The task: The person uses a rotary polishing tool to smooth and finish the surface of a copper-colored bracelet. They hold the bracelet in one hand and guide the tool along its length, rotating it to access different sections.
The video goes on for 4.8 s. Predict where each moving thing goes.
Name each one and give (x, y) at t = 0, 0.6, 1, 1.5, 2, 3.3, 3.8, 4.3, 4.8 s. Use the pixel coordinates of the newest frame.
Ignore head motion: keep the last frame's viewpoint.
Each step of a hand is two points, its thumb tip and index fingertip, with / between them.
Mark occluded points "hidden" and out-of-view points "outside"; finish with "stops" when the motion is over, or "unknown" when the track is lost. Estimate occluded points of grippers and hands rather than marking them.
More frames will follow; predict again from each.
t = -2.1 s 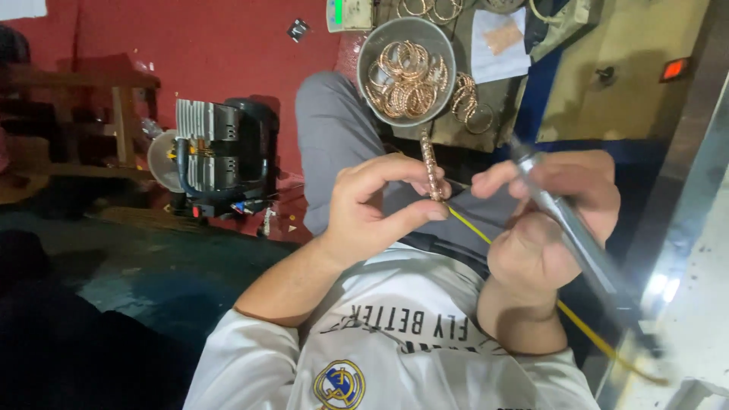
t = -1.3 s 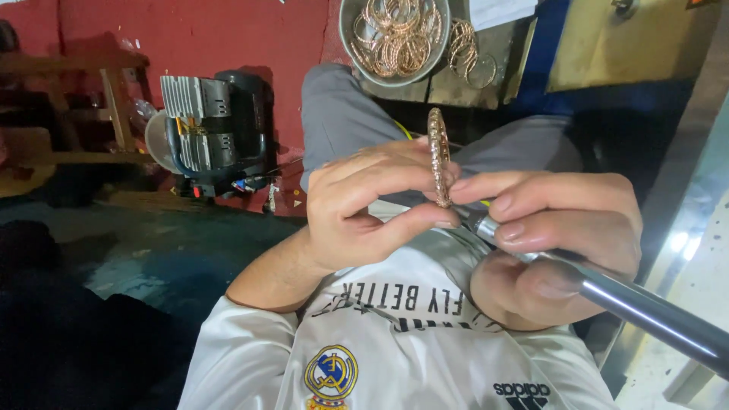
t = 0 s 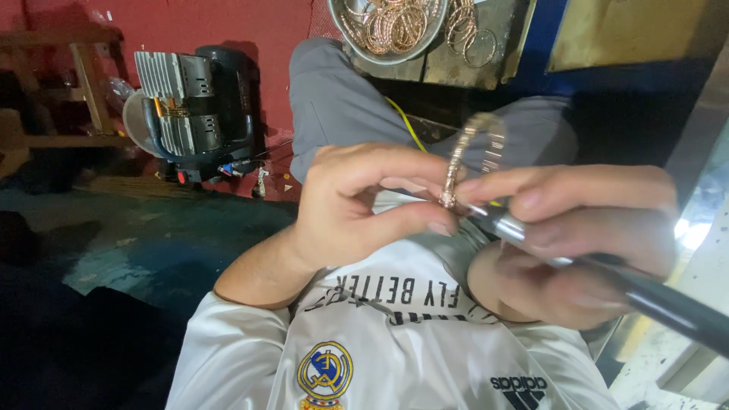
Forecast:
copper-colored patterned bracelet: (472, 159) (489, 174) (454, 172) (428, 173) (429, 167) (466, 151) (458, 153) (453, 151) (438, 152)
rotary polishing tool: (604, 277) (606, 280) (606, 291) (583, 291) (586, 294) (582, 274) (578, 272) (573, 273) (571, 267)
left hand: (456, 229)/(454, 179) (458, 239)/(461, 193) (457, 236)/(448, 203) (461, 232)/(448, 203) (460, 227)/(442, 197) (458, 221)/(443, 168) (459, 223)/(450, 187) (457, 217)/(443, 188) (456, 218)/(443, 186)
right hand: (597, 282)/(550, 232) (667, 329)/(590, 261) (641, 326)/(577, 260) (584, 303)/(548, 251) (573, 304)/(535, 252) (607, 299)/(559, 239) (576, 281)/(537, 234) (574, 282)/(536, 232) (573, 280)/(545, 229)

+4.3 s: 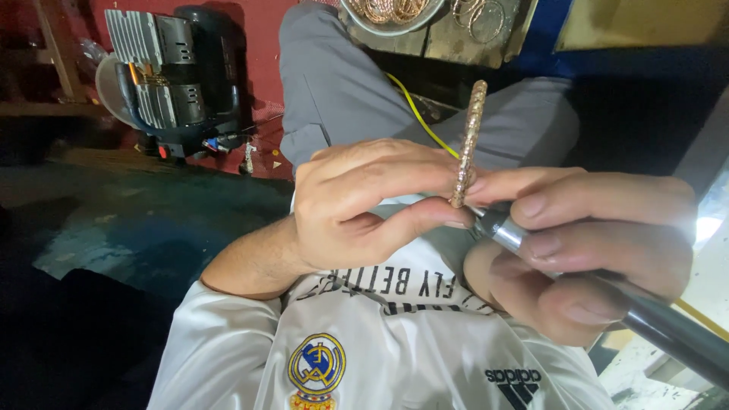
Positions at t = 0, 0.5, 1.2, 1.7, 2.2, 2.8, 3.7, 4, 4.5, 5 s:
copper-colored patterned bracelet: (469, 143) (452, 144) (424, 147) (419, 145) (416, 149) (417, 145) (444, 132) (448, 131) (459, 131) (466, 132)
rotary polishing tool: (604, 290) (598, 282) (598, 279) stops
left hand: (469, 216)/(457, 185) (469, 218)/(456, 182) (469, 206)/(453, 169) (472, 197)/(455, 166) (475, 190)/(448, 169) (469, 185)/(457, 167) (470, 197)/(464, 171) stops
right hand: (609, 303)/(559, 238) (604, 298)/(568, 236) (593, 284)/(555, 223) (603, 280)/(554, 217) (585, 277)/(547, 215) (594, 280)/(550, 214) (588, 283)/(555, 221) (578, 275)/(549, 223) (575, 277)/(550, 217) (593, 281)/(553, 220)

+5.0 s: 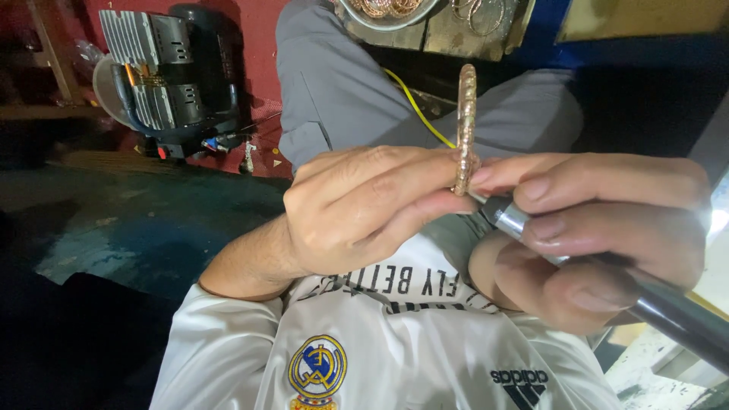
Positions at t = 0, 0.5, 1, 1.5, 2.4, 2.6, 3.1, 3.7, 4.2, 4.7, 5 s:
copper-colored patterned bracelet: (465, 130) (465, 130) (450, 135) (417, 143) (411, 147) (411, 147) (422, 133) (439, 125) (449, 128) (457, 129) (457, 132)
rotary polishing tool: (601, 277) (601, 272) (601, 272) (599, 270) (600, 260) (599, 259) (599, 260) (602, 267) stops
left hand: (469, 201)/(460, 169) (469, 202)/(459, 167) (467, 202)/(455, 163) (469, 199)/(456, 163) (471, 180)/(454, 161) (470, 179)/(453, 161) (469, 187)/(453, 164) (470, 192)/(452, 166) (466, 195)/(456, 162) (463, 198)/(454, 163) (464, 201)/(457, 166)
right hand: (599, 285)/(556, 219) (605, 284)/(558, 219) (566, 258)/(555, 216) (564, 262)/(548, 214) (610, 270)/(545, 209) (608, 264)/(546, 206) (608, 265)/(547, 209) (594, 269)/(544, 212) (598, 272)/(544, 214) (589, 269)/(539, 216) (576, 267)/(538, 218)

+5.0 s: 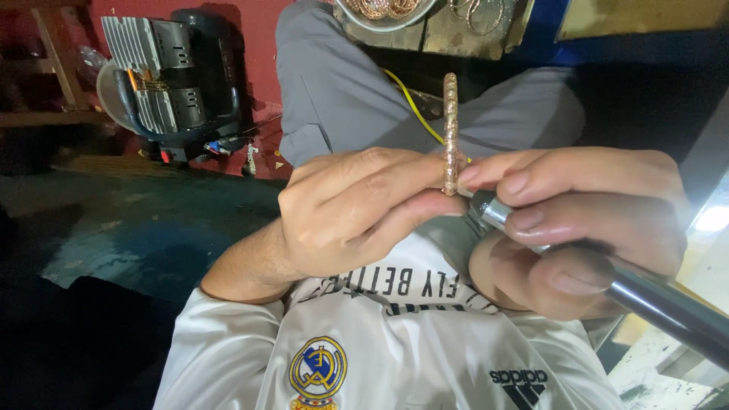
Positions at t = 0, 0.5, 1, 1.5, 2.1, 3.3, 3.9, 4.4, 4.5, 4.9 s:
copper-colored patterned bracelet: (450, 133) (452, 137) (419, 143) (409, 144) (407, 145) (421, 142) (460, 131) (453, 119) (447, 123) (466, 131)
rotary polishing tool: (598, 269) (599, 271) (597, 270) (597, 263) (599, 262) (596, 270) (636, 253) (635, 229) (613, 249) (596, 277)
left hand: (459, 201)/(450, 167) (459, 208)/(453, 168) (461, 206)/(445, 166) (461, 192)/(447, 164) (461, 185)/(447, 164) (462, 204)/(448, 167) (457, 203)/(462, 145) (446, 198)/(450, 158) (451, 201)/(449, 164) (459, 203)/(451, 168)
right hand: (568, 268)/(533, 218) (578, 272)/(541, 217) (575, 273)/(527, 215) (597, 269)/(530, 209) (593, 268)/(529, 205) (579, 270)/(522, 216) (686, 321)/(614, 235) (664, 275)/(617, 195) (590, 270)/(555, 191) (585, 290)/(552, 227)

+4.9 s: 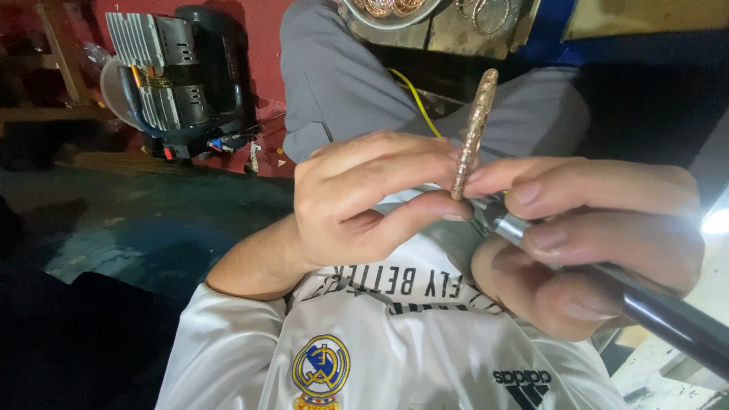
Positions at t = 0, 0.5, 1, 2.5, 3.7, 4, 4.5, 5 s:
copper-colored patterned bracelet: (474, 133) (471, 135) (466, 135) (409, 147) (404, 151) (405, 152) (414, 135) (425, 126)
left hand: (465, 205)/(458, 170) (461, 205)/(457, 174) (463, 206)/(457, 175) (466, 197)/(446, 164) (464, 186)/(444, 164) (464, 183)/(445, 167) (465, 183)/(446, 165) (462, 190)/(448, 167)
right hand: (593, 295)/(559, 231) (590, 295)/(547, 231) (580, 288)/(548, 228) (564, 275)/(538, 217) (540, 261)/(530, 213) (558, 264)/(533, 214) (575, 272)/(536, 217) (581, 273)/(534, 218)

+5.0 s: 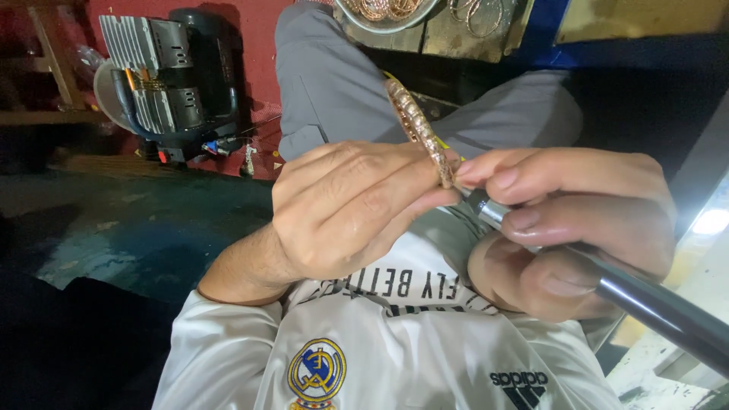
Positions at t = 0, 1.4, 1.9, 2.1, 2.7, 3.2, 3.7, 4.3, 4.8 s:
copper-colored patterned bracelet: (419, 129) (438, 123) (433, 122) (436, 124) (438, 131) (414, 136) (407, 139) (415, 136) (425, 129)
right hand: (574, 274)/(527, 219) (555, 275)/(520, 219) (557, 268)/(520, 215) (570, 271)/(521, 215) (558, 265)/(519, 214) (553, 261)/(511, 210) (559, 264)/(512, 208) (553, 259)/(508, 206) (553, 257)/(506, 201)

